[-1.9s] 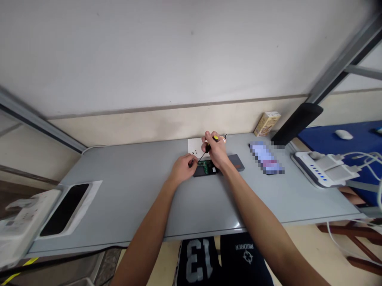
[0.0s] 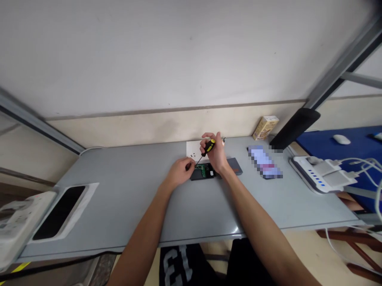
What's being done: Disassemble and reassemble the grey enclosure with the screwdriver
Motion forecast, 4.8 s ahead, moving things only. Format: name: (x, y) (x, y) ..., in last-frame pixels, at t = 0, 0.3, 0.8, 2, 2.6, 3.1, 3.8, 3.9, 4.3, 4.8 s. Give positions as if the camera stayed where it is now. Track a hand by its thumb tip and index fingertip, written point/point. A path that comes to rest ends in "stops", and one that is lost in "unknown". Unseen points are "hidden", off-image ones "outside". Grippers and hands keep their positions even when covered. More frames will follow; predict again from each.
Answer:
black and yellow screwdriver: (205, 151) (205, 151) (205, 152) (233, 166) (236, 148) (214, 151) (219, 152) stops
grey enclosure cover: (233, 167) (233, 167) (233, 167) (220, 170) (208, 170) (205, 164) stops
left hand: (193, 165)/(195, 167) (193, 165)/(195, 167) (193, 165)/(195, 167) (198, 182)/(199, 164) (202, 184)/(202, 157) (199, 168)/(200, 167) (190, 160)/(194, 159) (191, 163)/(194, 159) (194, 170)/(197, 164) (194, 168)/(195, 168)
right hand: (214, 133)/(205, 139) (208, 137)/(209, 143) (207, 138)/(208, 143) (229, 176)/(224, 163) (228, 147)/(221, 142) (219, 145)/(215, 150) (229, 140)/(221, 148) stops

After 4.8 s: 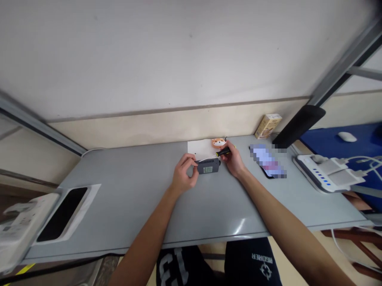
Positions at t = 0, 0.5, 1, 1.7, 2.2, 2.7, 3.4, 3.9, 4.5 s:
black and yellow screwdriver: (220, 153) (212, 152) (225, 148) (235, 153) (235, 152) (236, 152) (239, 143) (214, 152) (212, 152)
left hand: (195, 168)/(197, 168) (192, 170)/(198, 168) (195, 163)/(199, 163) (209, 166)/(211, 164) (212, 167)/(216, 160) (211, 167)/(217, 162) (209, 169)/(218, 164) (185, 159)/(191, 158) (197, 168)/(199, 161)
right hand: (228, 139)/(222, 149) (216, 147)/(213, 151) (236, 136)/(228, 145) (241, 138)/(239, 147) (240, 138)/(239, 147) (240, 139)/(239, 147) (245, 135)/(239, 142) (219, 146)/(217, 150) (217, 147)/(215, 150)

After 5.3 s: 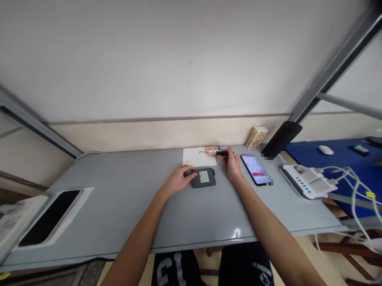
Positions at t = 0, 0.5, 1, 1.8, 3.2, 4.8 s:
black and yellow screwdriver: (219, 153) (223, 154) (216, 159) (217, 160) (219, 156) (227, 159)
left hand: (197, 176)/(197, 170) (200, 183)/(201, 173) (195, 171)/(195, 169) (200, 175)/(194, 172) (196, 174)/(200, 169) (203, 172)/(208, 168)
right hand: (229, 146)/(222, 151) (233, 145)/(226, 151) (225, 147)/(217, 156) (224, 148)/(218, 157) (229, 147)/(223, 154) (233, 151)/(233, 155)

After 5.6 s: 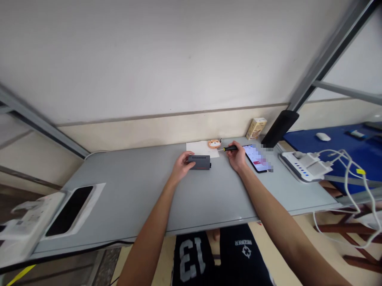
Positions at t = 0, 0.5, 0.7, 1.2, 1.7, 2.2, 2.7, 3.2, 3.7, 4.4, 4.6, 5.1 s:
black and yellow screwdriver: (227, 149) (233, 169) (236, 169) (229, 169) (224, 169) (224, 169) (223, 169) (230, 164) stops
grey enclosure body with circuit board: (199, 161) (206, 168) (207, 167) (207, 168) (208, 169) (209, 169) (208, 169) (209, 168) (207, 168) (207, 168) (207, 168) (205, 176)
grey enclosure cover: (199, 164) (207, 165) (207, 166) (207, 166) (208, 166) (209, 167) (209, 166) (210, 165) (207, 166) (207, 166) (207, 166) (206, 175)
left hand: (196, 163)/(194, 156) (200, 162)/(199, 161) (200, 162)/(200, 161) (198, 161)/(201, 159) (197, 162)/(201, 161) (200, 164)/(204, 165) (202, 164)/(206, 166) (209, 170)/(209, 170) (195, 155)/(196, 155) (195, 158)/(196, 157) (204, 166)/(203, 162) (198, 166)/(206, 162)
right hand: (233, 141)/(233, 145) (242, 154)/(236, 164) (245, 157)/(238, 166) (236, 157)/(230, 166) (231, 158)/(225, 166) (231, 158)/(225, 166) (230, 158)/(225, 166) (238, 154)/(232, 160) (239, 153)/(232, 160) (240, 152)/(234, 158) stops

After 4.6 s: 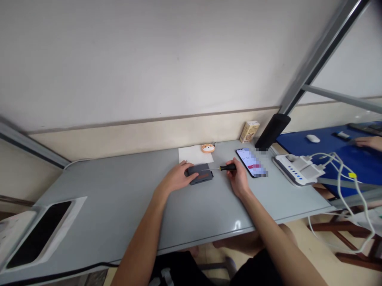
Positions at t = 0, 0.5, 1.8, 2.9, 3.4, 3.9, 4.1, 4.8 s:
black and yellow screwdriver: (224, 168) (225, 168) (222, 178) (225, 175) (223, 174) (227, 171) (228, 169) (231, 168)
grey enclosure body with circuit board: (200, 175) (199, 184) (194, 182) stops
grey enclosure cover: (200, 173) (199, 182) (194, 181) (196, 183) (196, 182) (196, 184) (193, 181) (193, 182)
left hand: (197, 174)/(196, 169) (191, 173)/(200, 168) (198, 172)/(202, 170) (203, 176)/(205, 177) (204, 176)/(205, 177) (207, 177)/(207, 178) (198, 167)/(199, 168) (188, 169)/(190, 162)
right hand: (234, 158)/(228, 164) (236, 158)/(228, 165) (227, 164)/(223, 174) (232, 162)/(228, 170) (230, 162)/(226, 169) (236, 160)/(231, 165) (239, 159)/(234, 164) (240, 158)/(236, 163)

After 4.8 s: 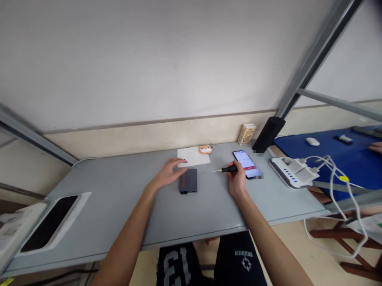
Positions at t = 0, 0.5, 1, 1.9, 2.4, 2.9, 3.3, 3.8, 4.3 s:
black and yellow screwdriver: (226, 169) (211, 169) (211, 165) (194, 179) (213, 163) (209, 164) (206, 164) (201, 158) (198, 155)
grey enclosure body with circuit board: (189, 183) (195, 179) (194, 178) (191, 175) (190, 175) (194, 176) stops
grey enclosure cover: (189, 181) (196, 178) (194, 177) (192, 172) (206, 170) stops
left hand: (185, 169)/(187, 163) (193, 177)/(193, 168) (192, 185)/(191, 169) (193, 183)/(190, 168) (191, 185)/(191, 165) (195, 182)/(196, 168) (193, 182)/(196, 171) (194, 182)/(195, 176) (194, 182)/(195, 176)
right hand: (235, 160)/(231, 165) (206, 163)/(210, 171) (207, 156)/(214, 165) (193, 174)/(193, 180) (215, 153)/(212, 163) (211, 154)/(209, 163) (206, 155)/(207, 161) (208, 147)/(202, 148) (204, 141)/(200, 148)

